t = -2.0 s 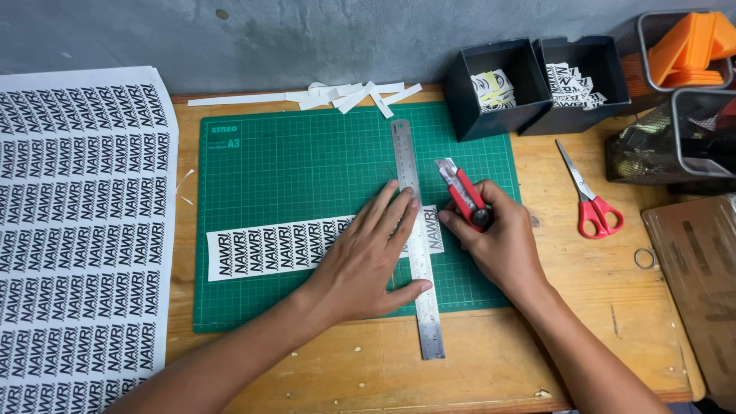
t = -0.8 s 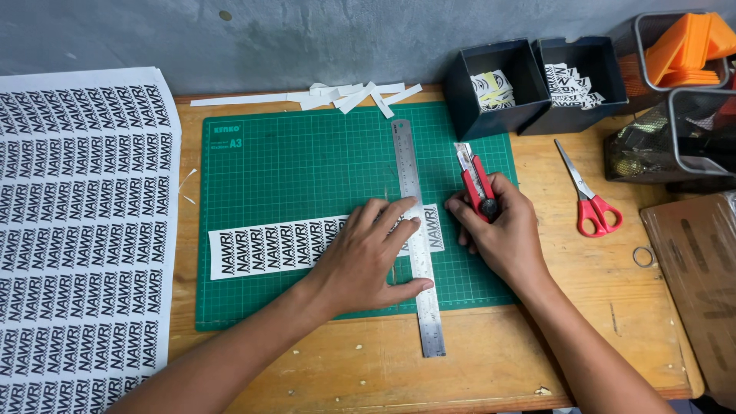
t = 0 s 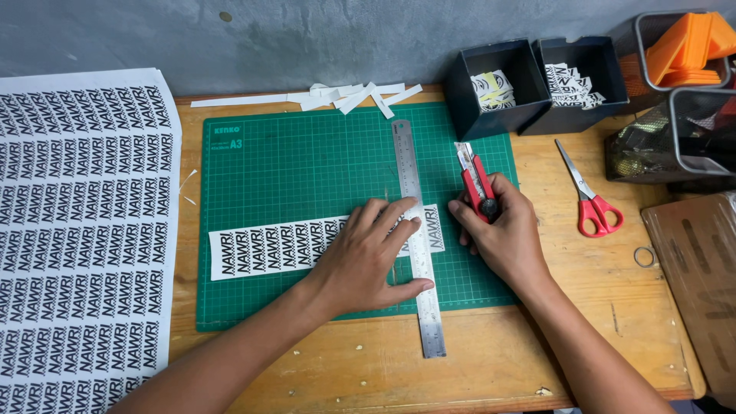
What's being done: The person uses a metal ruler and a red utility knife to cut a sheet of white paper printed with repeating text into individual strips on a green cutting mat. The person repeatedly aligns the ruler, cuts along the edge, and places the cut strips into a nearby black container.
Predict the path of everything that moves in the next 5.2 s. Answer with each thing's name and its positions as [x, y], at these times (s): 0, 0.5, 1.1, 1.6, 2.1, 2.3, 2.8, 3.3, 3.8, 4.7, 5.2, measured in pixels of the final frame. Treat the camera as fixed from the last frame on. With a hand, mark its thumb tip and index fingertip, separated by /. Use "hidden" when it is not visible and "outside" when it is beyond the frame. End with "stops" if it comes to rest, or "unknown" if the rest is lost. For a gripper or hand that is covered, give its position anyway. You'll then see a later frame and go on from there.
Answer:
red utility knife: [476, 182] [476, 182] [474, 183] [474, 182] [455, 214] [444, 233] [436, 236] [431, 248] [437, 291] [456, 180] [466, 197]
long printed paper strip: [328, 241] [328, 242] [328, 241] [328, 242] [328, 239] [330, 239] [330, 235] [330, 234] [323, 234] [318, 237] [312, 241]
small NAWRI paper label: hidden hidden hidden hidden hidden hidden hidden hidden [467, 255] [446, 187] [424, 216]
left hand: [430, 282]/[417, 226] [430, 282]/[417, 226] [429, 279]/[417, 223] [432, 285]/[418, 226] [429, 289]/[416, 228] [428, 288]/[413, 230] [426, 288]/[410, 236] [424, 285]/[410, 238] [429, 286]/[413, 235] [417, 270]/[415, 236] [426, 263]/[421, 197]
right hand: [453, 208]/[468, 205] [453, 207]/[467, 206] [453, 208]/[467, 206] [453, 208]/[467, 206] [458, 243]/[459, 193] [450, 265]/[448, 214] [442, 259]/[438, 207] [445, 278]/[436, 221] [445, 321]/[446, 257] [438, 206]/[461, 175] [429, 224]/[446, 200]

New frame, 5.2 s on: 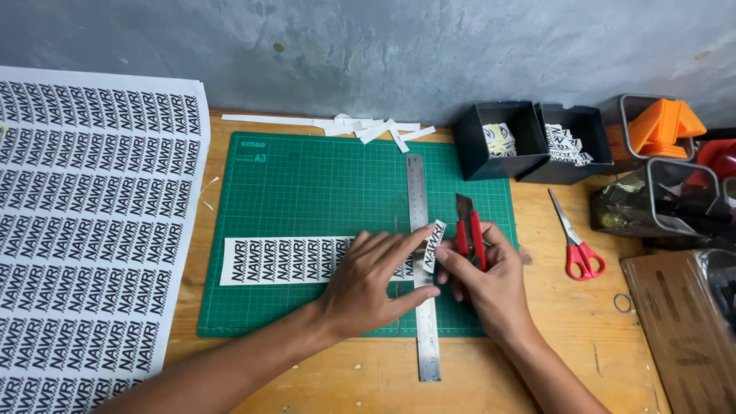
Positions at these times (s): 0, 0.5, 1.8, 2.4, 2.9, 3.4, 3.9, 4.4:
red utility knife: [470, 232] [459, 243] [530, 219] [635, 181] [619, 173] [515, 208] [486, 217] [478, 219]
long printed paper strip: [321, 260] [321, 259] [321, 259] [321, 259] [321, 259] [322, 258] [349, 254] [349, 257]
small NAWRI paper label: [432, 246] [424, 254] [477, 227] [605, 147] [594, 154] stops
left hand: [434, 288]/[435, 228] [427, 275]/[437, 235] [444, 256]/[465, 233] [570, 202]/[583, 156] [569, 191]/[590, 144] [388, 268]/[401, 214] [432, 272]/[441, 220] [447, 287]/[434, 221]
right hand: [436, 254]/[451, 233] [430, 265]/[447, 241] [500, 229]/[518, 219] [600, 178]/[632, 152] [586, 182]/[624, 152] [497, 217]/[501, 185] [468, 230]/[470, 201] [457, 232]/[457, 205]

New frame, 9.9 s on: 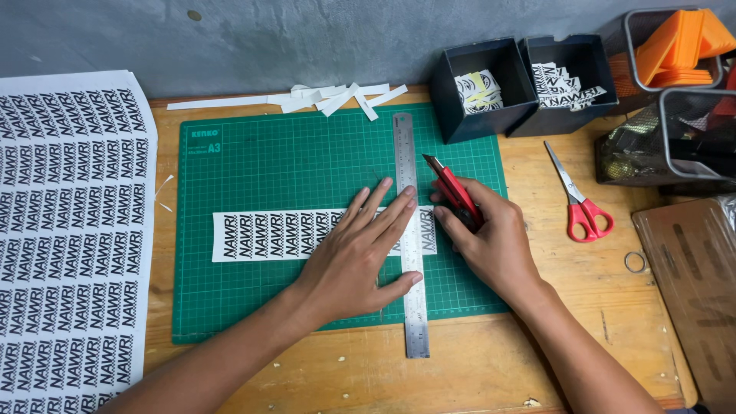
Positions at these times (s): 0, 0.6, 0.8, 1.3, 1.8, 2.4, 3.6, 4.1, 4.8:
left hand: [419, 277]/[415, 204] [420, 279]/[416, 207] [419, 278]/[416, 205] [420, 279]/[416, 205] [419, 279]/[415, 208] [419, 280]/[415, 218] stops

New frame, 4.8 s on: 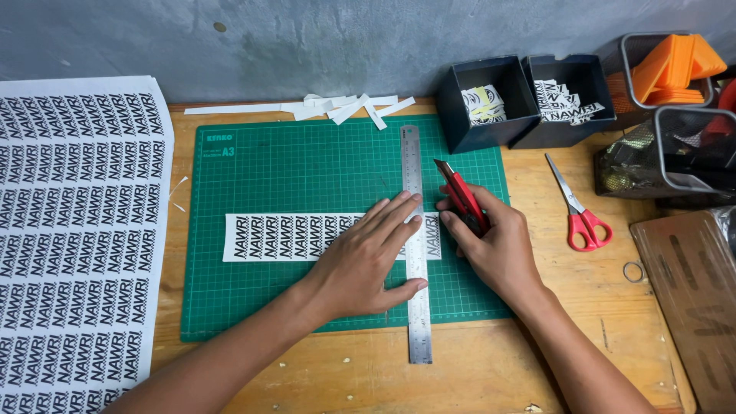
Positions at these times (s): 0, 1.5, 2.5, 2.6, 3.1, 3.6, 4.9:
red utility knife: [462, 197] [468, 195] [474, 199] [473, 200] [462, 218] [440, 242] [449, 296]
right hand: [446, 218]/[442, 190] [457, 211]/[470, 169] [462, 212]/[475, 170] [462, 214]/[474, 171] [454, 236]/[463, 190] [435, 262]/[439, 217] [444, 322]/[447, 265]

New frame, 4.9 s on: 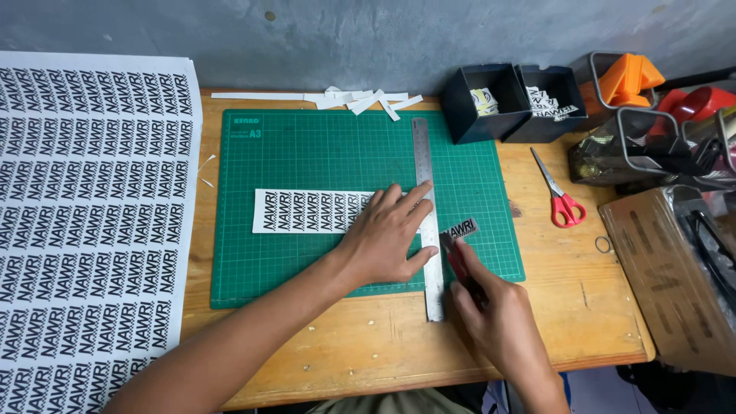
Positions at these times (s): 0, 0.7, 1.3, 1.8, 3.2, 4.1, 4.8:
red utility knife: [461, 266] [449, 195] [467, 191] [480, 187] [481, 179] [470, 184] [470, 184]
long printed paper strip: [343, 213] [343, 212] [351, 208] [366, 206] [355, 212] [373, 216] [375, 214]
small NAWRI paper label: [460, 230] [433, 215] [452, 211] [471, 197] [571, 113] stops
left hand: [435, 251]/[428, 211] [431, 250]/[429, 209] [438, 244]/[458, 203] [458, 244]/[475, 187] [403, 218]/[410, 172] [443, 238]/[442, 190] [448, 248]/[444, 194]
right hand: [458, 288]/[458, 240] [434, 219]/[441, 185] [461, 208]/[460, 193] [479, 204]/[468, 181] [472, 196]/[467, 171] [464, 201]/[461, 176] [465, 200]/[464, 178]

